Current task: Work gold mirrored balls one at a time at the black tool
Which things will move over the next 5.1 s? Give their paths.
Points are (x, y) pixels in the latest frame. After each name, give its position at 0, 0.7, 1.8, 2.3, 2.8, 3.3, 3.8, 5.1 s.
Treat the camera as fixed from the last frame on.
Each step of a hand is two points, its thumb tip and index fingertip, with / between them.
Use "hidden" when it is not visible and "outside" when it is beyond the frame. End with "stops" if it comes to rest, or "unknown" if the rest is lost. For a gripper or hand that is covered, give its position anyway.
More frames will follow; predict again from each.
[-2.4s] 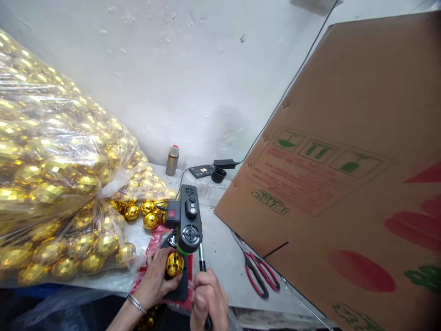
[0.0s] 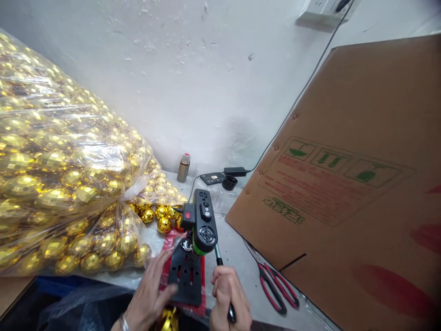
gold mirrored ball: (164, 224) (168, 254) (187, 268) (187, 269) (187, 268) (187, 267) (188, 264) hidden
gold mirrored ball: (230, 278) (230, 278) (230, 278) (230, 278) (230, 278) (230, 278) (230, 278) (221, 275)
black-handled drill press lever: (225, 282) (227, 278) (222, 287) (218, 289) (218, 288) (218, 287) (209, 287) (228, 281)
left hand: (173, 284)/(170, 252) (171, 250)/(170, 242) (190, 276)/(187, 260) (189, 276)/(188, 260) (191, 275)/(188, 260) (190, 275)/(188, 257) (192, 274)/(188, 256) unknown
right hand: (223, 278)/(211, 299) (224, 269)/(217, 291) (221, 286)/(210, 302) (219, 294)/(205, 303) (215, 298)/(203, 304) (219, 295)/(205, 303) (210, 301)/(197, 302) (217, 283)/(220, 262)

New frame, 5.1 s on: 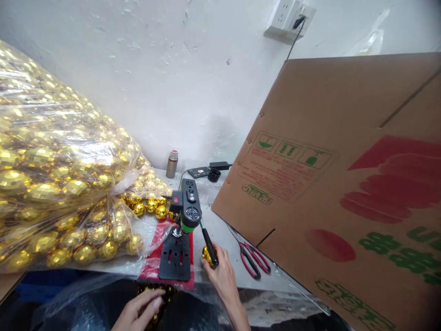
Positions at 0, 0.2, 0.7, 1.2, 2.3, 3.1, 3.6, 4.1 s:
gold mirrored ball: (209, 255) (177, 291) (167, 246) (177, 251) (179, 254) (179, 253) hidden hidden
black-handled drill press lever: (210, 247) (210, 247) (210, 247) (210, 247) (204, 256) (211, 246) (206, 249) (207, 252)
right hand: (205, 261)/(207, 243) (179, 303)/(177, 267) (186, 291)/(182, 277) unknown

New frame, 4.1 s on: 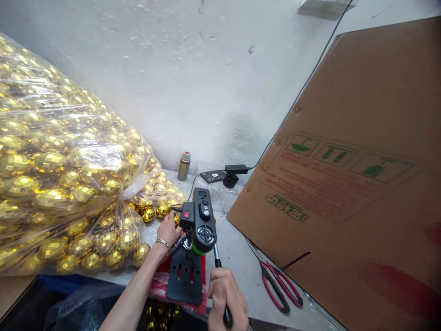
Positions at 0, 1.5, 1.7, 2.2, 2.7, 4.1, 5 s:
gold mirrored ball: (175, 219) (188, 267) (188, 267) (188, 268) (188, 268) hidden hidden
gold mirrored ball: (162, 211) (162, 211) (162, 211) (162, 211) (162, 211) (161, 212) (185, 266)
left hand: (180, 224)/(178, 217) (191, 275)/(191, 258) (193, 276)/(190, 257) (192, 276)/(190, 260) (191, 276)/(190, 256) (172, 216)/(170, 211) (187, 274)/(187, 254)
right hand: (219, 279)/(209, 301) (219, 285)/(209, 303) (218, 290)/(206, 302) (219, 294)/(204, 307) (218, 295)/(204, 304) (216, 279)/(208, 301) (220, 273)/(212, 296)

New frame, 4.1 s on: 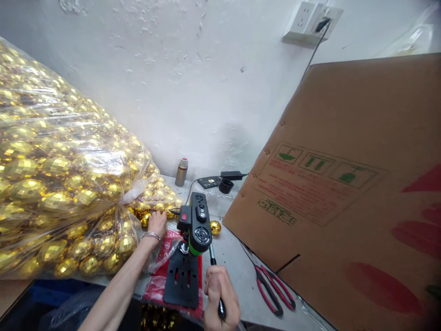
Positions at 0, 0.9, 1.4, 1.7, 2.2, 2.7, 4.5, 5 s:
gold mirrored ball: (215, 227) (215, 227) (215, 227) (215, 227) (215, 227) (215, 227) (196, 296) (176, 265)
gold mirrored ball: (159, 216) (183, 268) (186, 269) (187, 269) (186, 269) (186, 270) hidden hidden
left hand: (169, 220)/(168, 216) (184, 277)/(184, 258) (190, 281)/(187, 261) (189, 280)/(187, 264) (189, 280)/(187, 261) (188, 281)/(187, 261) (186, 319)/(181, 280) (176, 270)/(171, 255)
right hand: (212, 277)/(205, 298) (216, 271)/(208, 292) (215, 281)/(205, 301) (214, 290)/(201, 301) (213, 293)/(199, 300) (212, 295)/(200, 302) (204, 294)/(192, 282) unknown

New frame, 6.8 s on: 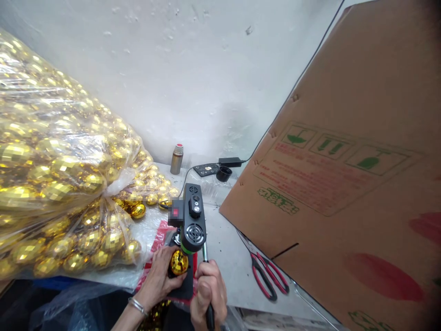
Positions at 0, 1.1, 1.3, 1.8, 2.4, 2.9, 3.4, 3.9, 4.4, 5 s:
gold mirrored ball: (179, 262) (177, 278) hidden hidden hidden hidden hidden hidden hidden hidden
gold mirrored ball: (138, 211) (138, 211) (138, 211) (137, 210) (160, 251) (174, 258) (179, 263) stops
black-handled drill press lever: (207, 282) (216, 277) (209, 280) (207, 283) (217, 277) (216, 283) (215, 284) (209, 285) stops
left hand: (178, 272)/(179, 251) (174, 287)/(176, 266) (163, 281)/(162, 259) (147, 214)/(152, 212) (159, 244)/(160, 237) (177, 265)/(171, 246) (184, 270)/(182, 249) stops
right hand: (205, 282)/(193, 290) (211, 265)/(198, 280) (206, 273)/(195, 291) (204, 274)/(195, 292) (212, 259)/(203, 283) (211, 265)/(198, 279) (209, 268)/(199, 282) (205, 280)/(192, 293) (208, 279)/(194, 297) (205, 280)/(193, 292)

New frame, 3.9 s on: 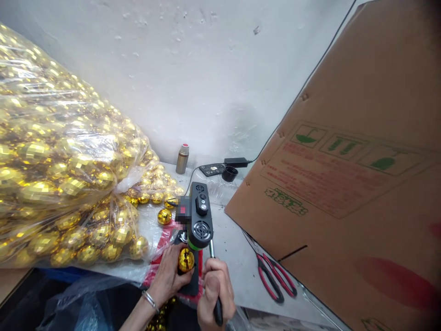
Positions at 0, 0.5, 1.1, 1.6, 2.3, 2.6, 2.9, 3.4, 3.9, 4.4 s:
black-handled drill press lever: (215, 281) (214, 281) (215, 281) (214, 281) (214, 281) (214, 281) (214, 281) (214, 281) (222, 270) (214, 280)
right hand: (211, 276)/(199, 288) (215, 275)/(201, 292) (211, 276)/(199, 287) (212, 277)/(200, 287) (213, 274)/(201, 288) (213, 277)/(200, 287) (213, 277)/(199, 287) (210, 279)/(197, 288) (224, 255)/(208, 273) (212, 277)/(199, 291)

